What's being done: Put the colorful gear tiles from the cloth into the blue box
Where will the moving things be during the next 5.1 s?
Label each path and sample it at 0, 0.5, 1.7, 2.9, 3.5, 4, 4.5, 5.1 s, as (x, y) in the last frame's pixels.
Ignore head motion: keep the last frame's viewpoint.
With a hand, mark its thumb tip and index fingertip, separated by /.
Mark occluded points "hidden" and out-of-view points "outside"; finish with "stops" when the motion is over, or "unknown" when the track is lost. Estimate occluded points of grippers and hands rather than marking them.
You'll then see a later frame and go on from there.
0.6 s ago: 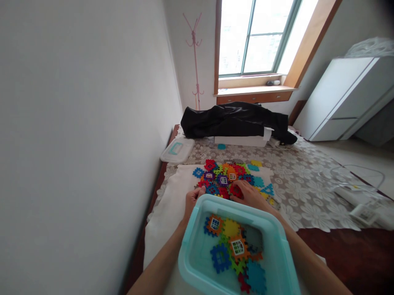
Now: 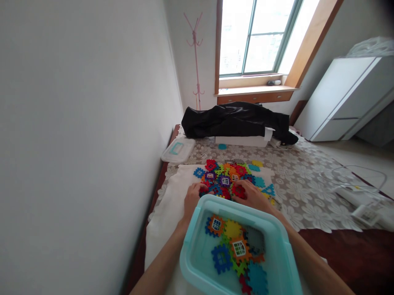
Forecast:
bunch of multicolored gear tiles: (239, 192) (235, 194) (238, 189) (252, 182) (239, 190) (252, 185) (245, 188) (255, 180)
left hand: (210, 193)/(207, 191) (212, 194)/(212, 186) (210, 196)/(211, 187) (203, 188)/(206, 187) (204, 189)/(207, 188) (205, 189)/(208, 189) stops
right hand: (235, 195)/(234, 187) (231, 200)/(229, 190) (236, 192)/(228, 182) (246, 183)/(246, 175) (237, 191)/(235, 184) (247, 185)/(243, 178) (240, 188)/(238, 178) (249, 178)/(247, 170)

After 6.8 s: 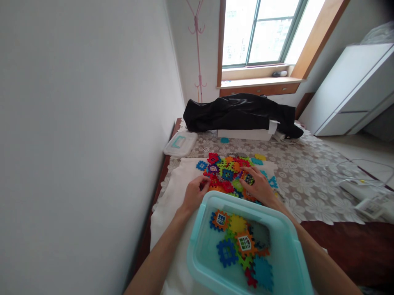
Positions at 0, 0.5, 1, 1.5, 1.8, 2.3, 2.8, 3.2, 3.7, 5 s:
bunch of multicolored gear tiles: (248, 179) (241, 184) (240, 185) (232, 186) (233, 187) (245, 179) (246, 183) (240, 183) (236, 179) (240, 175)
right hand: (241, 179)/(240, 170) (236, 187)/(237, 176) (239, 189)/(233, 178) (226, 191)/(226, 179) (229, 191)/(226, 181) (238, 182)/(237, 171) (241, 186)/(236, 176) (236, 184)/(234, 175) (234, 183)/(236, 172) (237, 177)/(237, 168)

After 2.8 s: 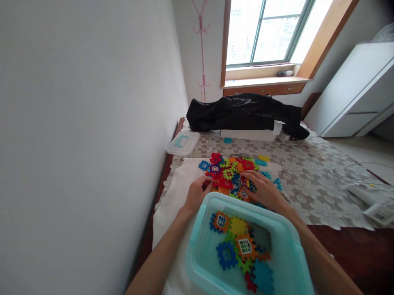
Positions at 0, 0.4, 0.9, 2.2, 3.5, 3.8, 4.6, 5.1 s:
bunch of multicolored gear tiles: (249, 184) (243, 184) (239, 179) (243, 176) (257, 257) (244, 244) (235, 243) (235, 243)
right hand: (244, 187)/(239, 176) (239, 185)/(237, 176) (237, 183)/(239, 172) (240, 178)/(240, 169) (256, 282)/(229, 251) outside/(246, 240) (241, 198)/(238, 188) (246, 197)/(242, 189)

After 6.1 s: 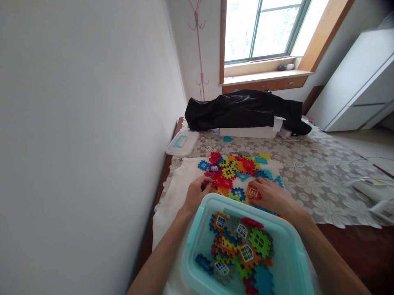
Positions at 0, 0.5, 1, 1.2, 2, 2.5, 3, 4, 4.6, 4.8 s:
stack of orange, yellow and red gear tiles: (254, 193) (249, 189) (239, 192) (240, 192) (240, 192) (237, 196) (240, 194) (243, 188) (239, 190) (246, 183)
right hand: (251, 198)/(250, 190) (246, 194)/(242, 185) (236, 199)/(230, 186) (236, 197)/(232, 186) (235, 197)/(231, 186) (237, 203)/(229, 192) (237, 200)/(230, 190) (238, 189)/(234, 184) (237, 193)/(231, 182) (242, 184)/(239, 175)

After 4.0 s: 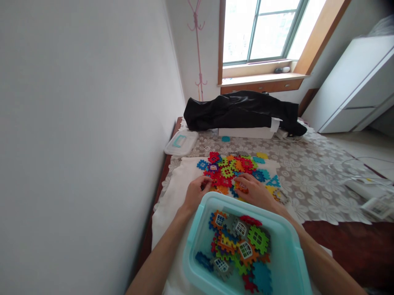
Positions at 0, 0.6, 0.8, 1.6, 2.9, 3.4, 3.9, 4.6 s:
stack of orange, yellow and red gear tiles: (242, 187) (238, 189) (245, 182) (252, 178) (250, 177) (252, 175) (248, 179) (250, 174)
right hand: (237, 188)/(233, 183) (236, 192)/(230, 181) (241, 183)/(238, 174) (249, 178)/(246, 171) (245, 178)/(244, 171) (245, 176)/(244, 168) (243, 180)/(241, 169) (247, 175)/(245, 166)

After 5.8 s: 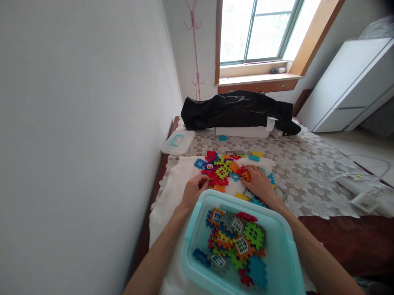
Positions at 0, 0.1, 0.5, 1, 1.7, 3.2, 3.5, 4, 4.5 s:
stack of orange, yellow and red gear tiles: (246, 175) (246, 175) (246, 174) (248, 172) (250, 171) (247, 172) (251, 171) (251, 185) (252, 184)
right hand: (242, 177)/(243, 172) (244, 177)/(243, 171) (243, 178)/(243, 170) (246, 173)/(245, 166) (245, 171)/(246, 165) (242, 172)/(245, 169) (245, 171)/(247, 168) (248, 186)/(245, 181) (247, 188)/(244, 180)

